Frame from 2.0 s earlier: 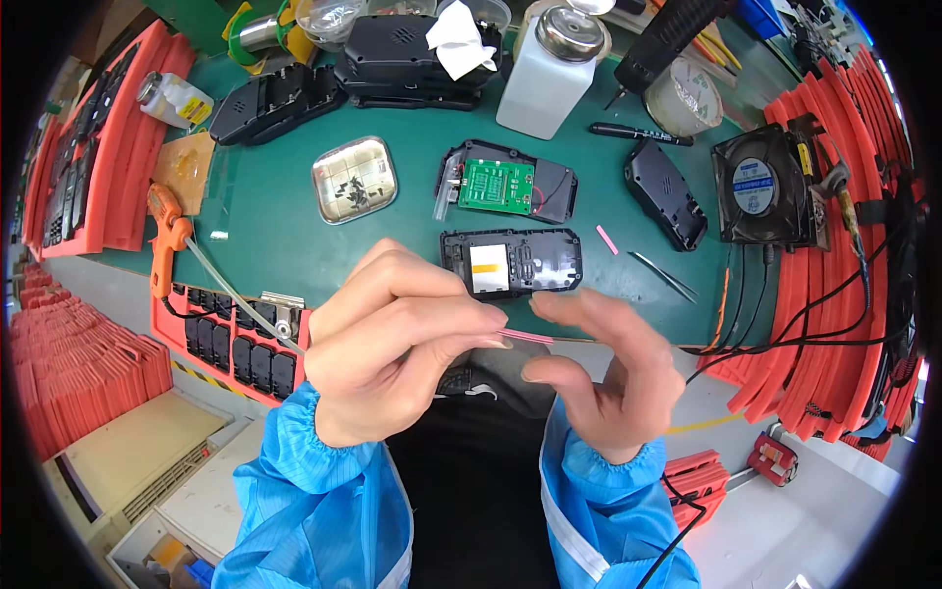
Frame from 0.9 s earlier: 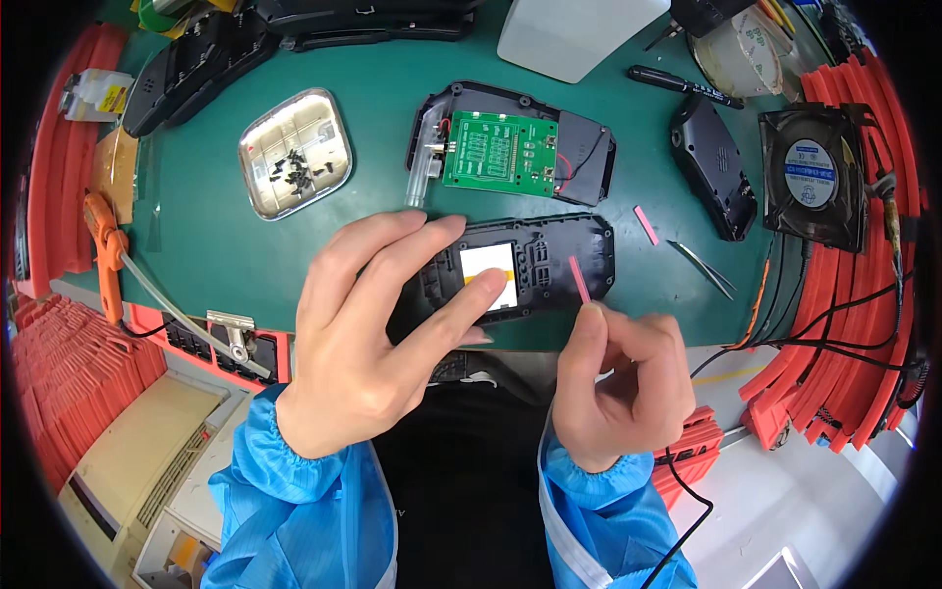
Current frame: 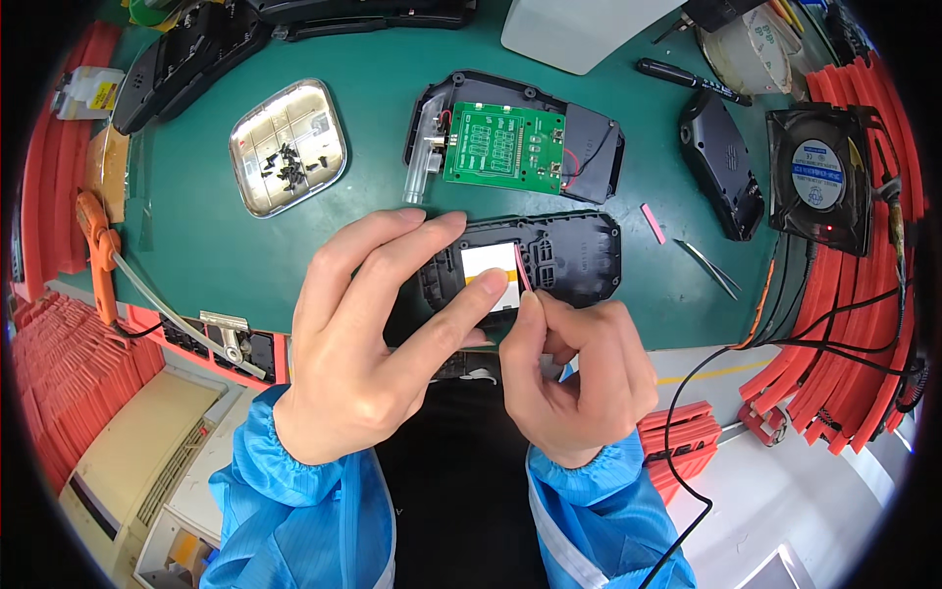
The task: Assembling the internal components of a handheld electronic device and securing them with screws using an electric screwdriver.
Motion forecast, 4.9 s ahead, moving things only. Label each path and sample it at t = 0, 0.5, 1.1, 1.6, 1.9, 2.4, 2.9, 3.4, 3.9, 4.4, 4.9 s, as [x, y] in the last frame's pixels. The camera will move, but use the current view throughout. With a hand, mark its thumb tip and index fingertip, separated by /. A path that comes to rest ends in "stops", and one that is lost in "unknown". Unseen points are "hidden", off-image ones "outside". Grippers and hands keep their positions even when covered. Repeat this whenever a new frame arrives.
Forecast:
green circuit board: [505, 147] [505, 147] [505, 147] [505, 147] [505, 147] [505, 147] [496, 152] [502, 163] [508, 164] [506, 172] [539, 164]
left hand: [459, 345]/[493, 276] [461, 343]/[495, 273] [449, 335]/[483, 275] [457, 341]/[492, 273] [456, 342]/[496, 274] [448, 325]/[511, 270] [378, 244]/[382, 175] [422, 179]/[422, 126] [460, 155]/[450, 113] [448, 122]/[438, 157] [526, 119]/[478, 203]
right hand: [531, 305]/[546, 300] [518, 336]/[525, 294] [502, 312]/[521, 254] [521, 327]/[527, 280] [551, 337]/[563, 296] [593, 303]/[608, 274] [550, 178]/[575, 121] [545, 145]/[562, 122] [523, 187]/[549, 130] [559, 161]/[550, 148] [568, 174]/[591, 120]

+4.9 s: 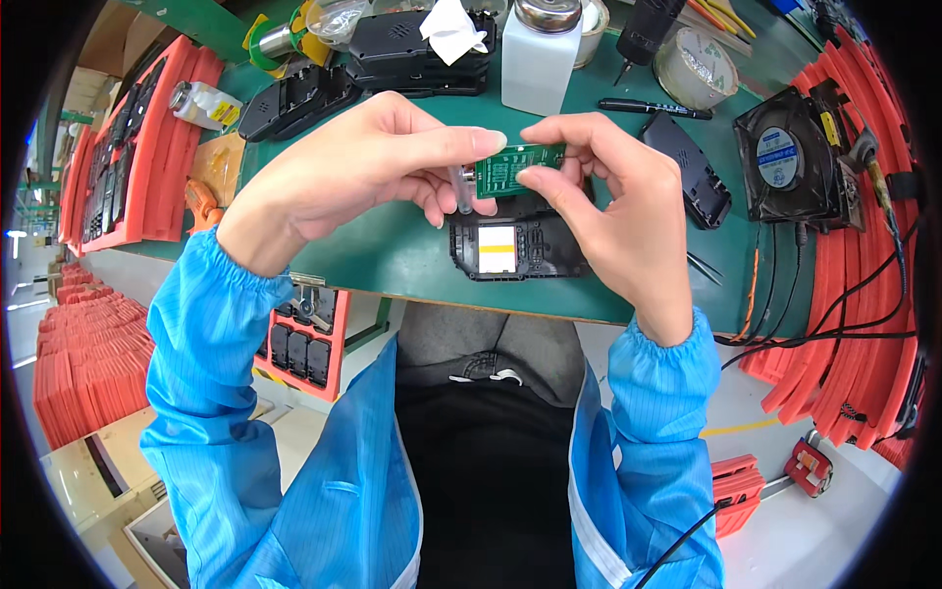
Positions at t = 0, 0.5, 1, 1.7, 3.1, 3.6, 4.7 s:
green circuit board: [515, 168] [513, 167] [511, 169] [510, 251] [504, 245] [508, 245] [476, 230]
black electric screwdriver: [648, 28] [648, 28] [648, 28] [648, 28] [648, 28] [648, 28] [757, 28]
left hand: [491, 136]/[480, 190] [494, 143]/[479, 190] [469, 196]/[490, 159] [465, 282]/[499, 241] [450, 291]/[462, 218] [473, 308]/[493, 233] [502, 289]/[517, 246]
right hand: [535, 173]/[540, 138] [530, 165]/[541, 113] [561, 287]/[587, 253] [570, 290]/[543, 255] [584, 286]/[539, 250] [587, 290]/[542, 248] unknown

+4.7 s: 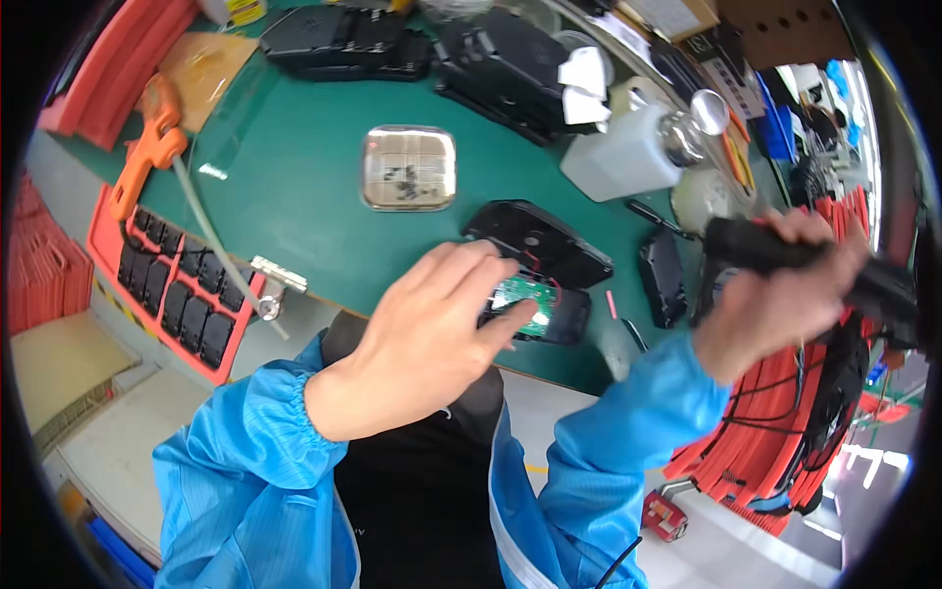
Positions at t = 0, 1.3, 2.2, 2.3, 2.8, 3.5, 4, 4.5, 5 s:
black electric screwdriver: [810, 267] [529, 135] [507, 142] [510, 152] [470, 156] [684, 409] [670, 400] [662, 394] [658, 391]
left hand: [496, 342]/[530, 309] [508, 341]/[511, 301] [506, 343]/[502, 316] [506, 346]/[502, 319] [499, 343]/[500, 309] [498, 356]/[526, 310] stops
right hand: [849, 233]/[836, 219] [847, 249]/[661, 24] [835, 255]/[641, 69] [837, 260]/[641, 74] [820, 240]/[589, 84] [781, 512]/[798, 396] [766, 509]/[785, 388] [770, 506]/[786, 376] [762, 503]/[788, 377]

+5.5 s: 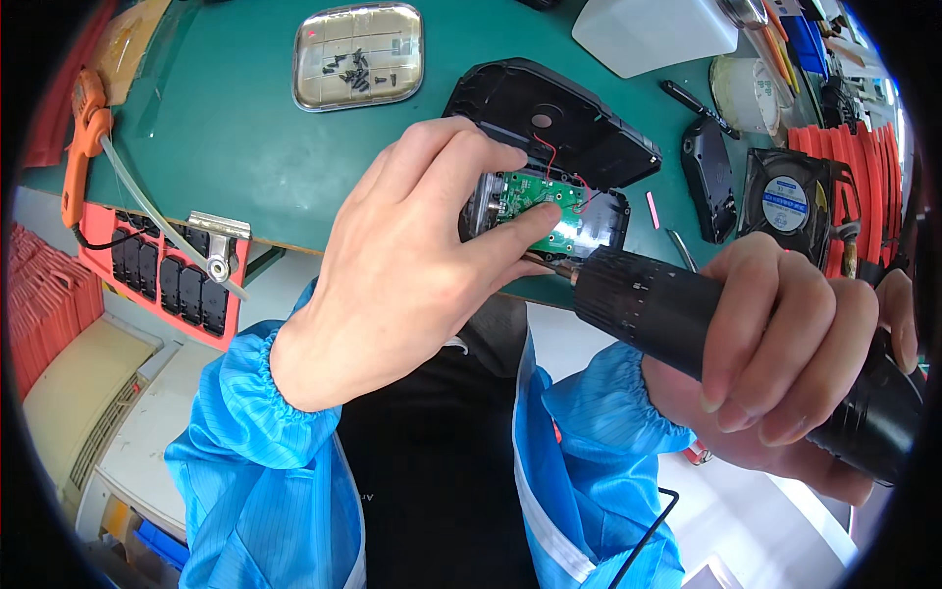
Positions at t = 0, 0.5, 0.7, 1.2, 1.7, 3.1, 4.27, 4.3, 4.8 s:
black electric screwdriver: [736, 345] [760, 260] [754, 251] [754, 249] [753, 249] outside [766, 337] [764, 334] [759, 328]
right hand: [833, 529]/[897, 354] [891, 419]/[911, 259] [897, 378]/[903, 231] [892, 311]/[897, 170] [875, 290]/[865, 172] unknown

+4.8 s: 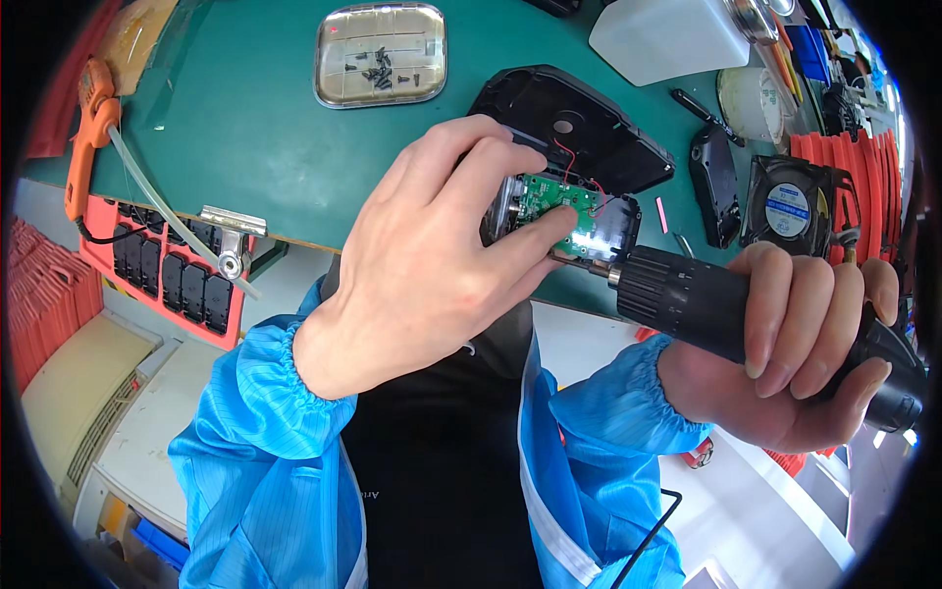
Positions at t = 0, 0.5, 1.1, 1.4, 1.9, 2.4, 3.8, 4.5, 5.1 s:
black electric screwdriver: [765, 327] [763, 324] [770, 328] [767, 327] [760, 350] [767, 339] [796, 350] [783, 91] outside
right hand: [875, 392]/[885, 302] [875, 388]/[884, 291] [877, 399]/[889, 301] [877, 401]/[890, 299] [840, 473]/[888, 359] [845, 430]/[882, 319] [885, 450]/[911, 360] unknown

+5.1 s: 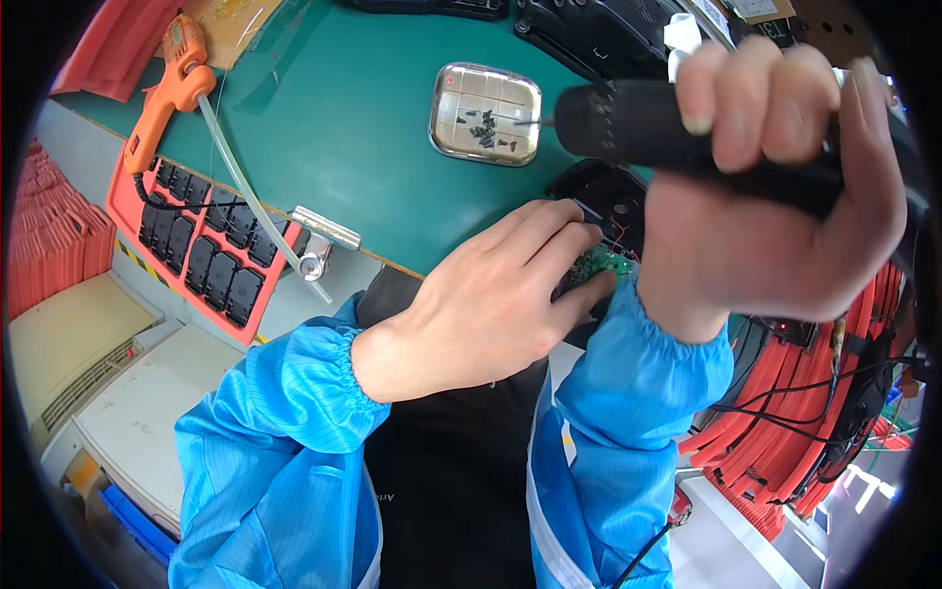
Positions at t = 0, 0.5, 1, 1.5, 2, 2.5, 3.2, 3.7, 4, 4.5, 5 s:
black electric screwdriver: [729, 135] [679, 82] [776, 399] [756, 391] [755, 388] [757, 329] [750, 305] [754, 306] [797, 354] [824, 342] [864, 371]
left hand: [566, 304]/[596, 275] [557, 298]/[576, 255] [579, 326]/[604, 285] [567, 309]/[604, 278] [563, 309]/[603, 279] [567, 313]/[593, 281] [567, 316]/[585, 286] [573, 319]/[598, 282] [579, 319]/[607, 277] [584, 327]/[598, 283] [591, 353]/[600, 303]
right hand: [885, 155]/[849, 80] [757, 25]/outside [851, 474]/[867, 405] [829, 453]/[850, 380] [828, 454]/[852, 383] [846, 389]/[861, 326] [832, 334]/[848, 261] [827, 335]/[842, 239] [881, 414]/[890, 341] [903, 397]/[915, 348] unknown

